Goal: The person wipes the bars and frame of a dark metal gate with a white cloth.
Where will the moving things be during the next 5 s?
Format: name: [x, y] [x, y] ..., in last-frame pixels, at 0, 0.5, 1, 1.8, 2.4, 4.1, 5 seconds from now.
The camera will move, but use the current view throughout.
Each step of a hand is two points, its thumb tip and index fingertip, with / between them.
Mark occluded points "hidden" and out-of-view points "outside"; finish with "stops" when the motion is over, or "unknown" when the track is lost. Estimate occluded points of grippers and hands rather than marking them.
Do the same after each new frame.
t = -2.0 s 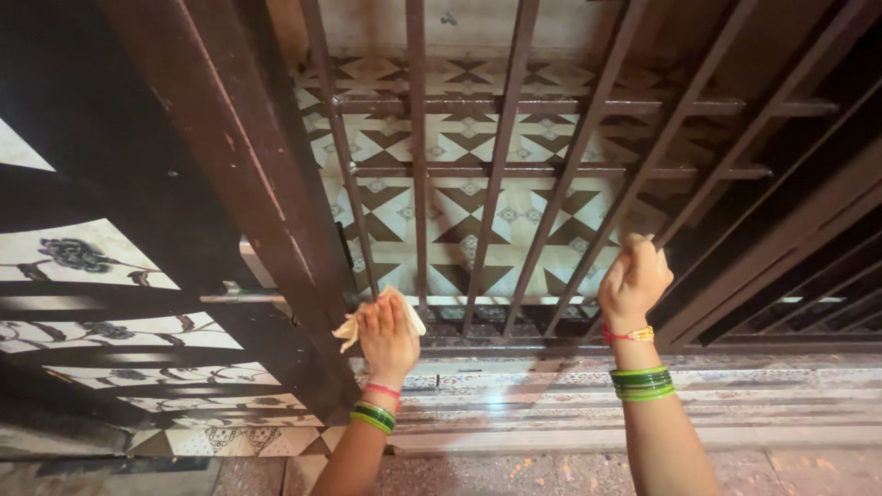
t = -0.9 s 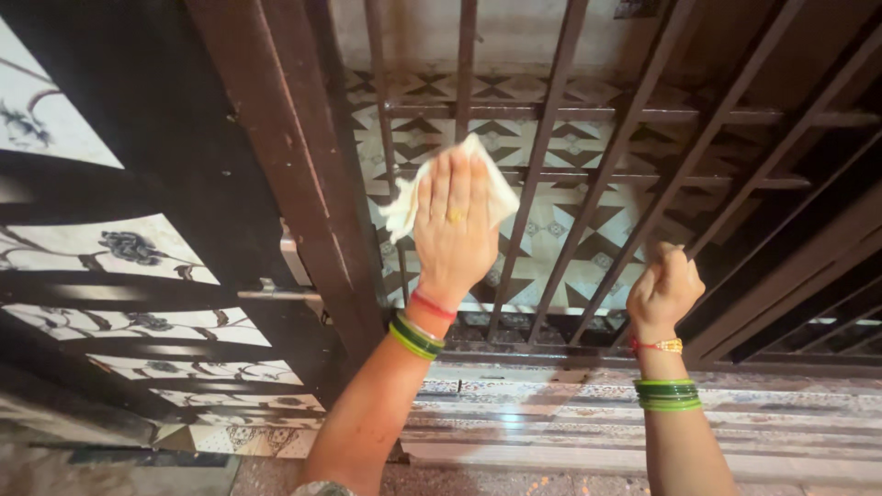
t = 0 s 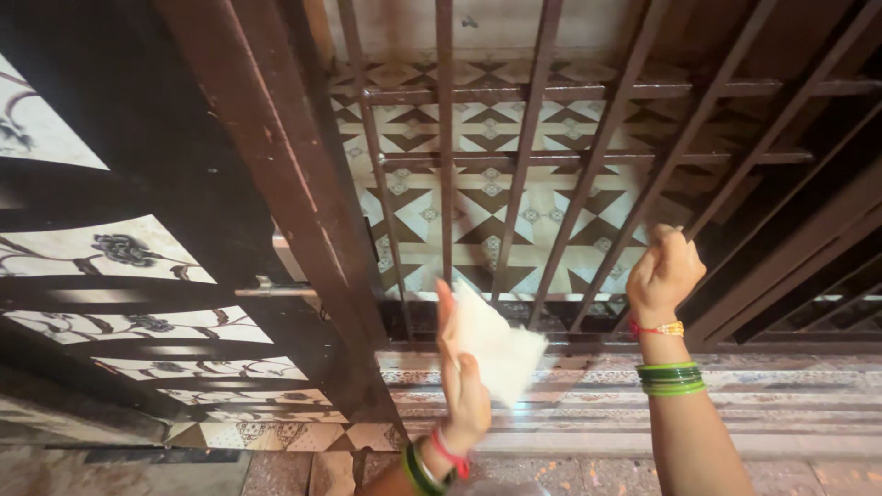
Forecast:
white cloth: [496, 344] [516, 200] [493, 317] [586, 203] [555, 284] outside [803, 350]
left hand: [466, 356]/[446, 298] [565, 214]/[551, 161] [518, 339]/[521, 305] [611, 225]/[637, 176] [577, 307]/[591, 266] [535, 276]/[513, 247] [551, 244]/[530, 224]
right hand: [664, 242]/[655, 230] [664, 243]/[654, 234] [662, 246]/[652, 240] [664, 253]/[656, 241] [640, 282]/[650, 257] [863, 217]/outside [840, 392]/[839, 354]

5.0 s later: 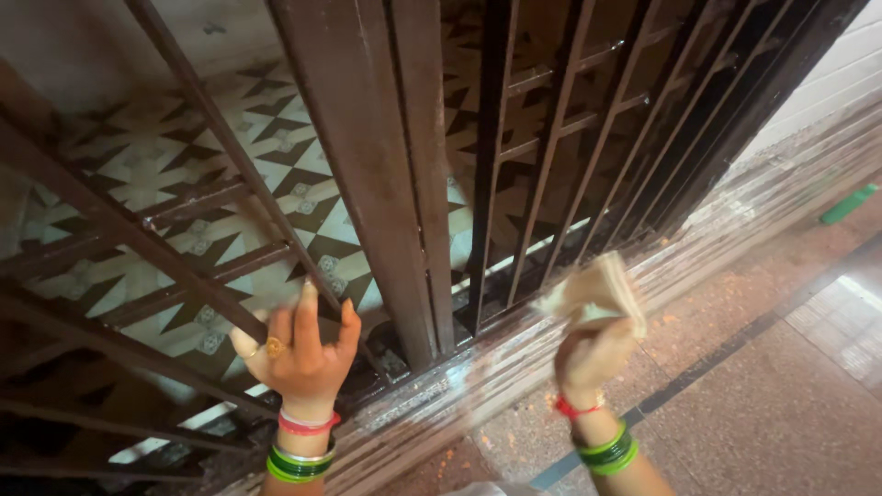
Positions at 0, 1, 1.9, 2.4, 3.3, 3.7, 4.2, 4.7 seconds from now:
white cloth: [595, 293] [618, 241] [594, 134] [542, 280] [601, 193] [613, 166] [608, 170] [583, 228]
left hand: [343, 294]/[309, 283] [298, 321]/[214, 352] [269, 326]/[188, 348] [259, 327]/[207, 340] [424, 257]/[395, 239] [402, 261]/[400, 237] [397, 262]/[397, 243] [400, 262]/[399, 246]
right hand: [628, 323]/[619, 285] [618, 263]/[623, 231] [590, 143]/[608, 133] [549, 286]/[549, 281] [601, 198]/[623, 184] [623, 147]/[635, 149] [612, 155]/[627, 156] [591, 219]/[598, 218]

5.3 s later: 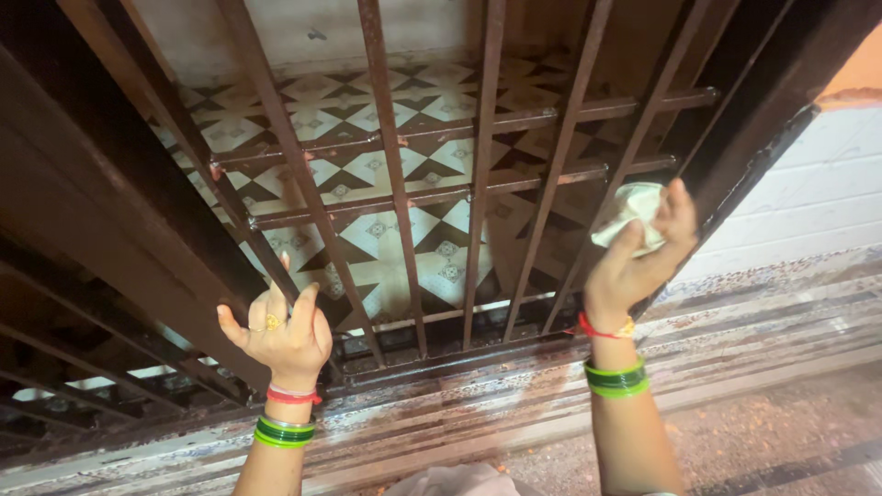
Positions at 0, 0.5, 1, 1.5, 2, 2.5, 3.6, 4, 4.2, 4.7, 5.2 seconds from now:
white cloth: [634, 215] [590, 344] [692, 182] [571, 335] [621, 255] [556, 313] [575, 356] [570, 338] [572, 323] [535, 304] [537, 239]
left hand: [311, 299]/[315, 286] [312, 295]/[321, 284] [314, 295]/[318, 285] [321, 297]/[326, 285] [320, 295]/[326, 284] [319, 298]/[324, 291] [322, 297]/[327, 292] [321, 296]/[326, 291] [324, 296]/[333, 290] stops
right hand: [639, 220]/[662, 206] [588, 359]/[602, 338] [692, 188]/[713, 170] [559, 355]/[571, 346] [629, 266]/[643, 245] [555, 314]/[557, 308] [600, 341]/[584, 332] [602, 342]/[577, 323] [555, 345]/[549, 333] [543, 336]/[548, 298] [556, 238]/[560, 202]

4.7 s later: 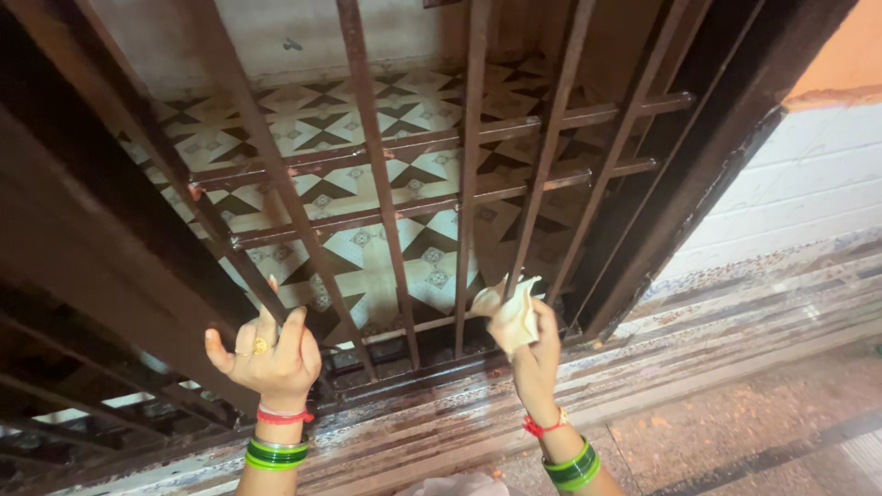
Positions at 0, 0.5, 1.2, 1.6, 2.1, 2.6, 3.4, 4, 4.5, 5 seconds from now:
white cloth: [513, 311] [510, 248] [494, 320] [487, 311] [447, 319] [439, 266] [397, 300] [388, 356] [366, 323] [353, 342]
left hand: [297, 317]/[303, 308] [298, 317]/[306, 311] [298, 315]/[306, 308] [294, 314]/[302, 307] [292, 314]/[303, 314] [292, 315]/[300, 315] [295, 314]/[301, 313] [286, 316]/[293, 318] [298, 330]/[296, 310] [290, 328]/[279, 301]
right hand: [523, 343]/[525, 305] [529, 246]/[531, 210] [485, 323]/[503, 288] [472, 308]/[495, 281] [452, 324]/[464, 294] [451, 254]/[440, 244] [418, 289]/[396, 283] [398, 354]/[393, 342] [377, 322]/[362, 329] [356, 338]/[352, 344]

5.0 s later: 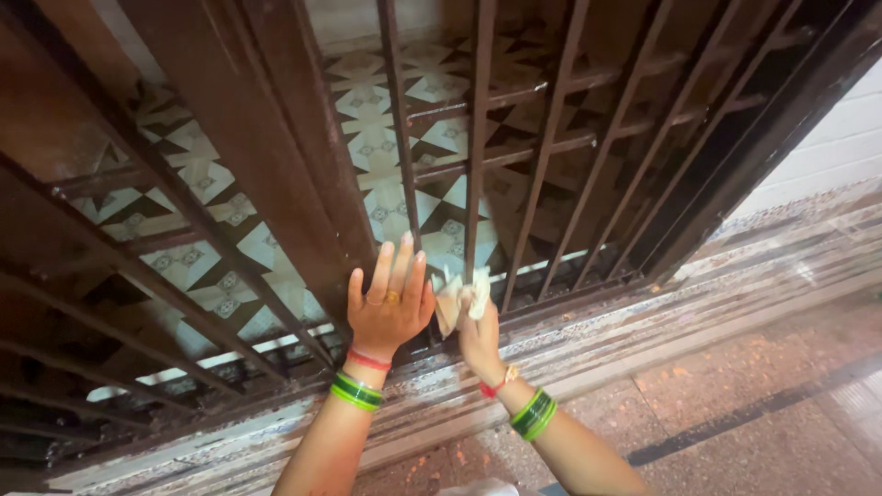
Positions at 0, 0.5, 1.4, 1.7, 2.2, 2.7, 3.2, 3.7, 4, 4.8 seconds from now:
white cloth: [462, 298] [431, 220] [468, 349] [517, 340] [455, 332] [488, 354] [496, 338] [501, 359] [507, 368] [494, 300]
left hand: [425, 280]/[419, 252] [416, 276]/[413, 270] [452, 255]/[412, 209] [449, 248]/[410, 217] [443, 245]/[408, 229] [441, 242]/[405, 229] stops
right hand: [466, 293]/[459, 300] [440, 223]/[428, 230] [478, 348]/[464, 334] [505, 355]/[515, 330] [456, 344]/[447, 318] [501, 354]/[495, 334] [513, 350]/[506, 325] [525, 343]/[510, 341] [514, 358]/[510, 350] [485, 339]/[478, 299]

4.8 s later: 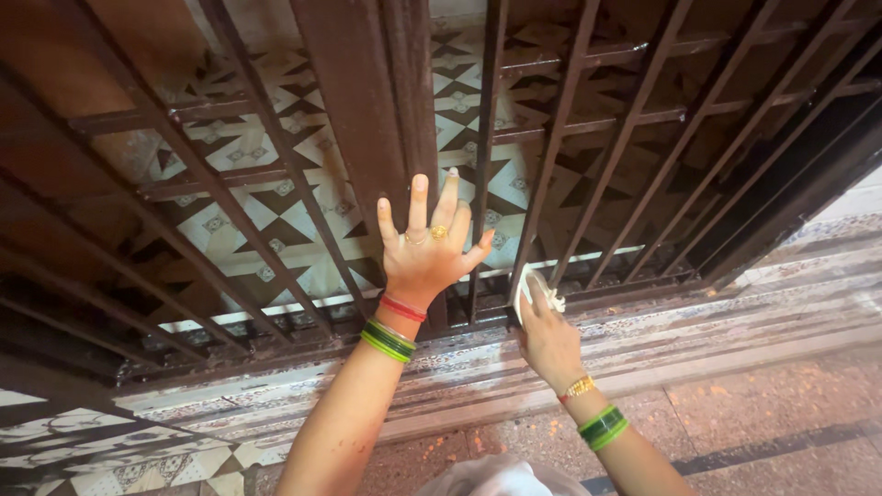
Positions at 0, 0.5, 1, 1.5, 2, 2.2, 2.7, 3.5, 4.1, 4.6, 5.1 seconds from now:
white cloth: [535, 292] [530, 289] [539, 374] [568, 339] [578, 337] [596, 344] [574, 293] [563, 286] [572, 301] [661, 301] [611, 293]
right hand: [522, 329]/[519, 289] [526, 307]/[522, 277] [550, 368]/[549, 344] [578, 345]/[569, 327] [596, 344]/[587, 328] [597, 337]/[594, 322] [561, 317]/[560, 293] [564, 308]/[557, 279] [573, 322]/[561, 285] [623, 319]/[661, 289] [598, 326]/[598, 277]

